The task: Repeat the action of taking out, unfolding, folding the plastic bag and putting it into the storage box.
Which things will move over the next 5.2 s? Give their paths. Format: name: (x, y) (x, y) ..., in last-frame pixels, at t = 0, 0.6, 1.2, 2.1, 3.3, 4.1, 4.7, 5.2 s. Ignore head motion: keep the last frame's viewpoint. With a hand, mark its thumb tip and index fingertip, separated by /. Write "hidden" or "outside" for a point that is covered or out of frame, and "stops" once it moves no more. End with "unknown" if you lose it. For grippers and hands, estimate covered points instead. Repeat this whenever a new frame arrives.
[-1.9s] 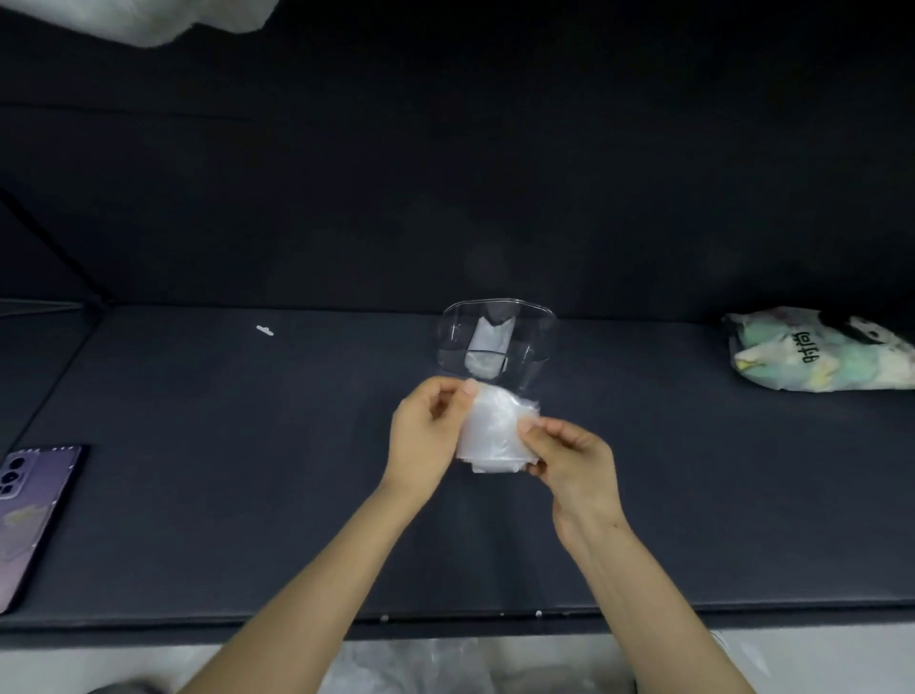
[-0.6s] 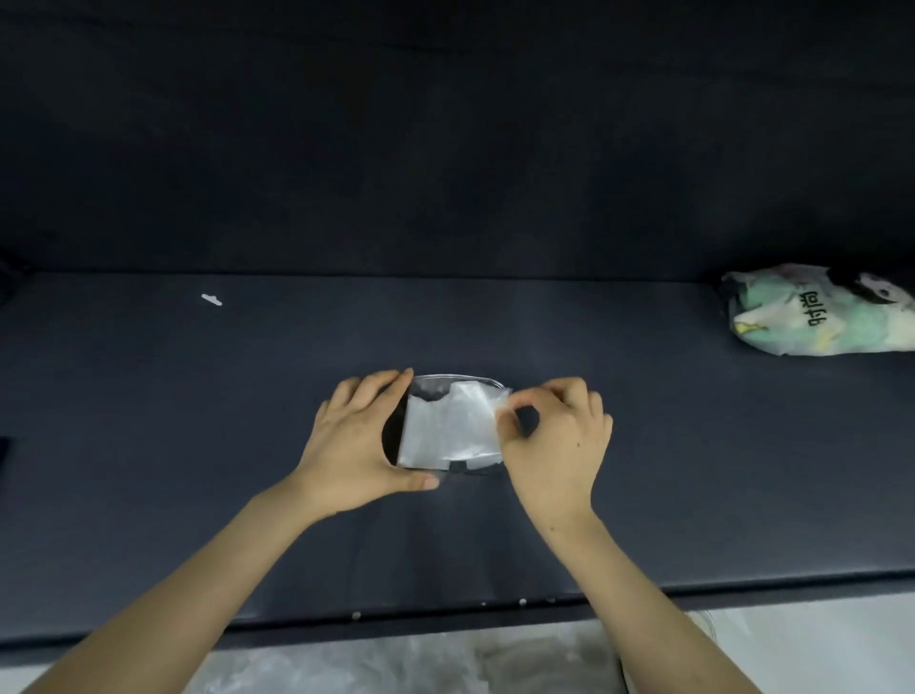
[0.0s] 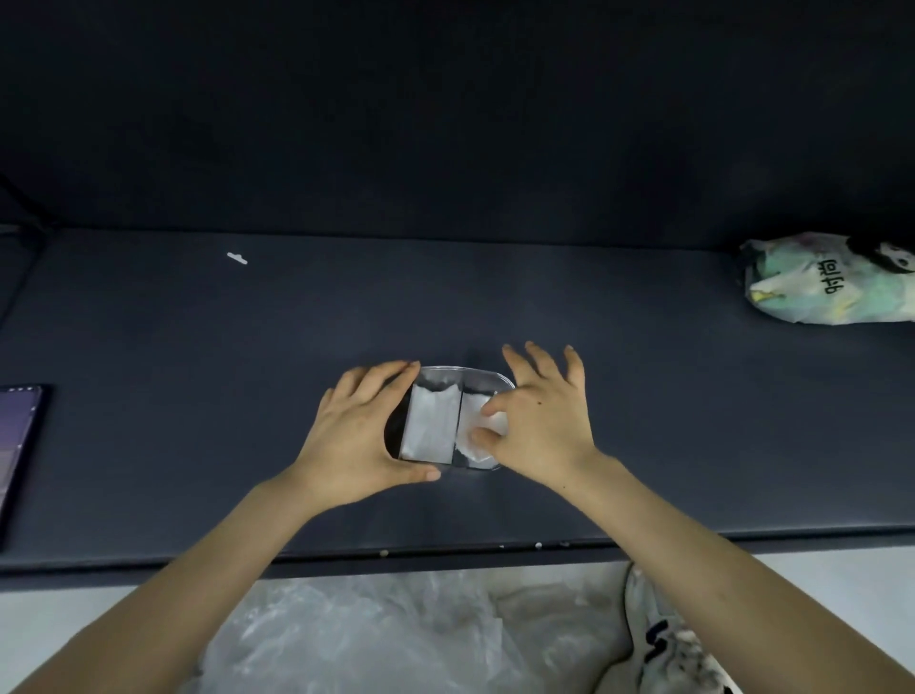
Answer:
clear plastic storage box: (452, 418) (428, 426) (437, 423) (431, 374) stops
translucent plastic bag: (482, 426) (449, 446) (450, 535) stops
translucent plastic bag: hidden hidden hidden hidden (341, 521) (305, 490) (409, 569) (333, 508)
left hand: (441, 475)/(417, 356) (442, 478)/(414, 363) (450, 449)/(414, 344) (293, 523)/(286, 487) (271, 430)/(246, 501) (182, 388)/(203, 448) (359, 453)/(364, 432) (203, 447)/(227, 430)
right hand: (468, 423)/(474, 413) (481, 429)/(494, 410) (529, 427)/(535, 406) (403, 651)/(405, 655) (429, 399)/(410, 410) (420, 407)/(423, 432) (358, 407)/(363, 437) (420, 434)/(413, 426)

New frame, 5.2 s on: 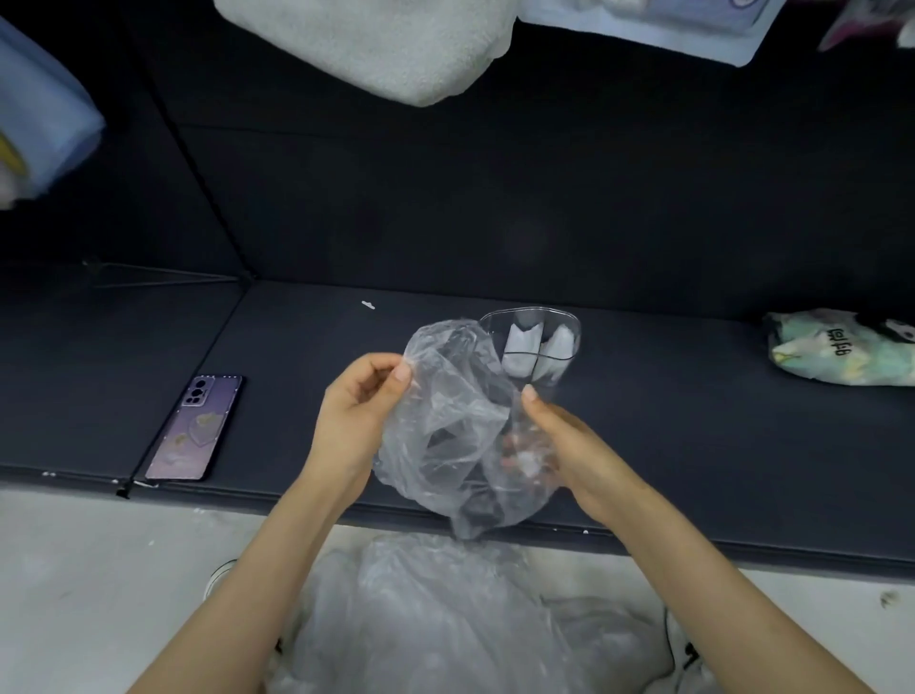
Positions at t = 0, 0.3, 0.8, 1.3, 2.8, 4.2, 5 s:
translucent plastic bag: (460, 426) (456, 450) (484, 478) (517, 497) (501, 473) (445, 379) (450, 418)
left hand: (409, 369)/(416, 367) (420, 421)/(418, 419) (470, 410)/(459, 376) (473, 459)/(467, 451) (437, 429)/(428, 431) (353, 415)/(365, 426) (358, 462)/(359, 468)
right hand: (515, 385)/(502, 400) (501, 411)/(498, 387) (536, 463)/(513, 440) (562, 458)/(544, 432) (502, 361)/(512, 381) (462, 435)/(478, 409) (554, 484)/(554, 458)

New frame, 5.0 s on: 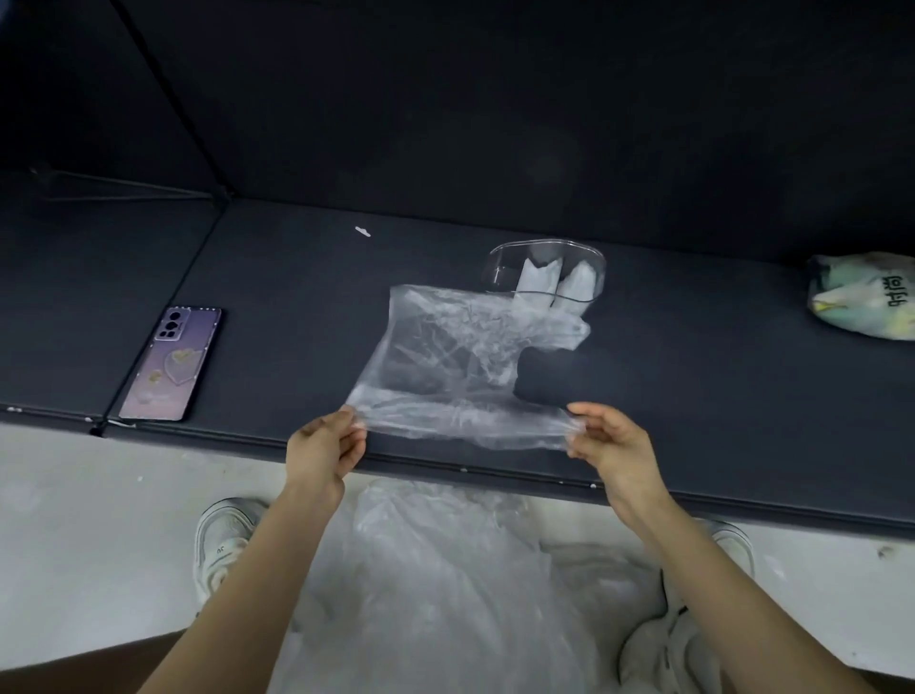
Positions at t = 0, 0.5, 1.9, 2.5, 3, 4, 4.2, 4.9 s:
translucent plastic bag: (455, 365) (487, 395) (460, 398) (447, 386) (465, 391) (454, 398) (462, 395) (457, 391)
left hand: (352, 409)/(354, 415) (360, 411)/(372, 422) (377, 443)/(375, 439) (355, 358)/(354, 360) (420, 339)/(406, 317) (443, 338)/(429, 308) (435, 337)/(426, 304) (405, 409)/(398, 380)
right hand: (566, 439)/(567, 412) (607, 455)/(588, 412) (413, 346)/(415, 314) (477, 311)/(480, 300) (529, 322)/(547, 335) (448, 338)/(463, 311) (519, 355)/(538, 331) (511, 413)/(525, 386)

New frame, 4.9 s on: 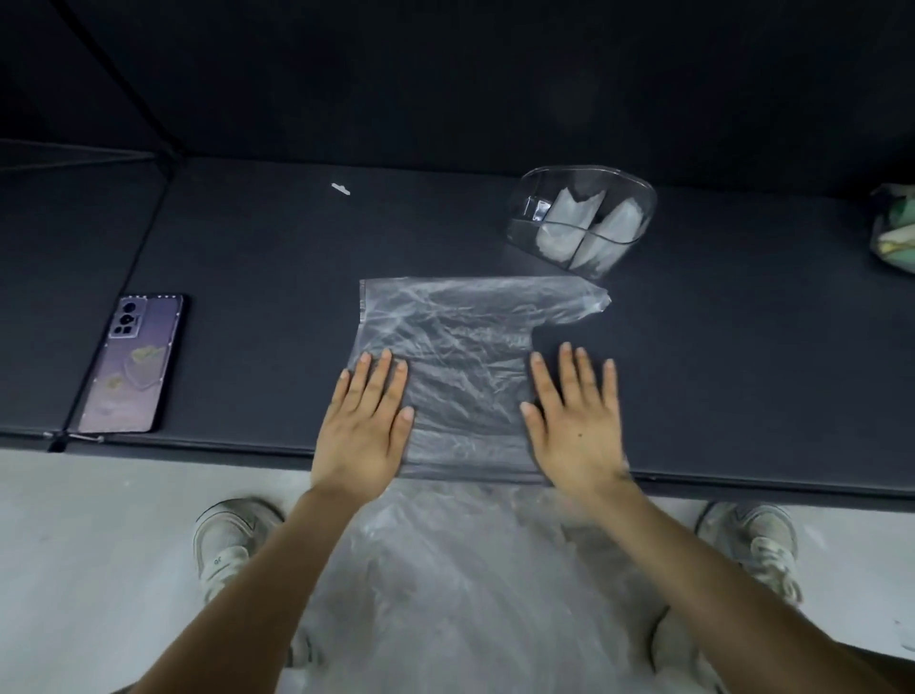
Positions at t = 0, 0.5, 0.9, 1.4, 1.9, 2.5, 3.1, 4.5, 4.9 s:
translucent plastic bag: (465, 375) (465, 388) (472, 418) (472, 391) (472, 382) (490, 389) stops
left hand: (405, 401)/(395, 365) (409, 407)/(416, 384) (326, 379)/(380, 399) (359, 381)/(344, 371) (442, 388)/(415, 343) (458, 398)/(434, 346) (457, 401)/(433, 345) (373, 377)/(380, 404) (362, 376)/(361, 379)
right hand: (527, 398)/(542, 363) (500, 475)/(501, 490) (491, 400)/(490, 408) (494, 353)/(500, 361) (492, 341)/(500, 351) (533, 384)/(541, 355) (567, 391)/(575, 362) (520, 364)/(529, 379) (528, 374)/(540, 394)

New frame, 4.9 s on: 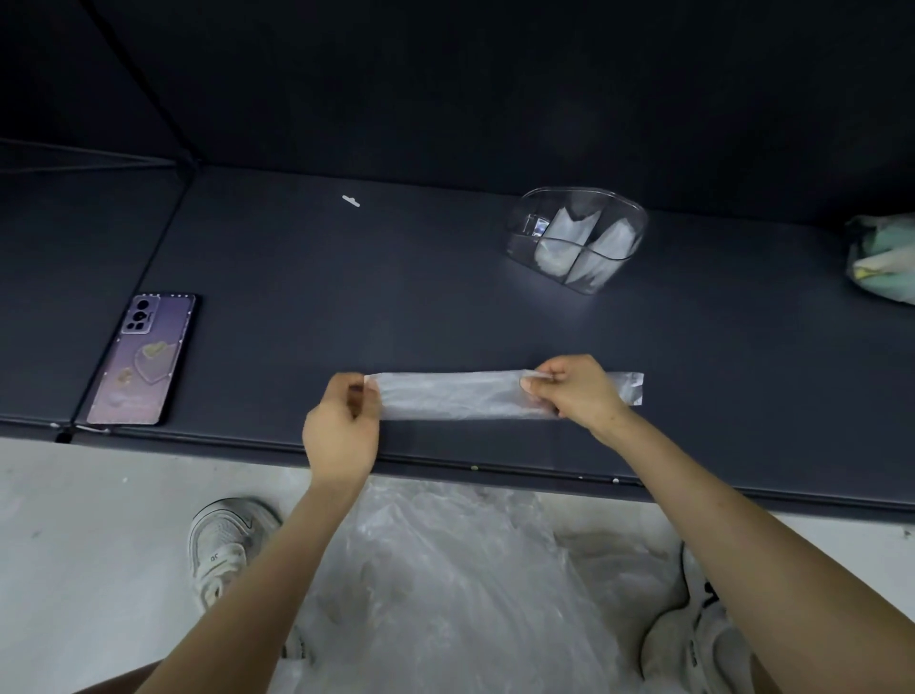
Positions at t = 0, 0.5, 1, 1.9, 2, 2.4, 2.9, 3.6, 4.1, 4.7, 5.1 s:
translucent plastic bag: (486, 395) (492, 396) (494, 395) (493, 400) (499, 400) (501, 404) (495, 409) (486, 346) (475, 361) (472, 398) (493, 411)
left hand: (367, 376)/(365, 380) (445, 390)/(434, 363) (466, 405)/(445, 356) (470, 410)/(445, 360) (471, 409)/(446, 360) (471, 413)/(446, 358) (459, 398)/(458, 376) (487, 368)/(489, 425) (504, 400)/(499, 423) (462, 341)/(451, 327) (454, 364)/(441, 354)
right hand: (524, 380)/(535, 399) (526, 385)/(530, 399) (519, 366)/(519, 342) (486, 378)/(480, 349) (539, 375)/(534, 343) (532, 396)/(546, 372) (528, 406)/(530, 411) (523, 381)/(514, 357) (497, 388)/(503, 401) (489, 416)/(506, 430) (515, 404)/(525, 408)

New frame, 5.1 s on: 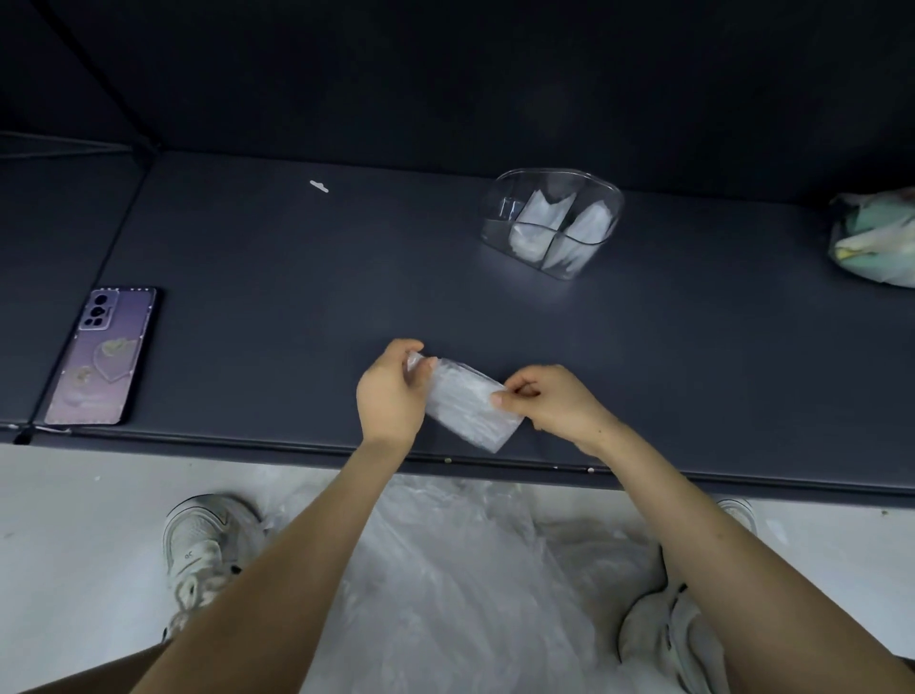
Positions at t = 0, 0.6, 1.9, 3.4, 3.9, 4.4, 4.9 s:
translucent plastic bag: (466, 402) (450, 397) (470, 404) (477, 369) (483, 379) (560, 304) (631, 206)
left hand: (426, 354)/(413, 344) (406, 356)/(392, 353) (428, 399)/(428, 363) (444, 349)/(466, 356) (477, 376)/(473, 350) (537, 327)/(532, 290) (546, 257)/(542, 161)
right hand: (489, 395)/(499, 399) (481, 414)/(487, 380) (510, 412)/(527, 439) (490, 368)/(488, 353) (526, 364)/(501, 332) (579, 292)/(576, 298) (642, 198)/(652, 200)

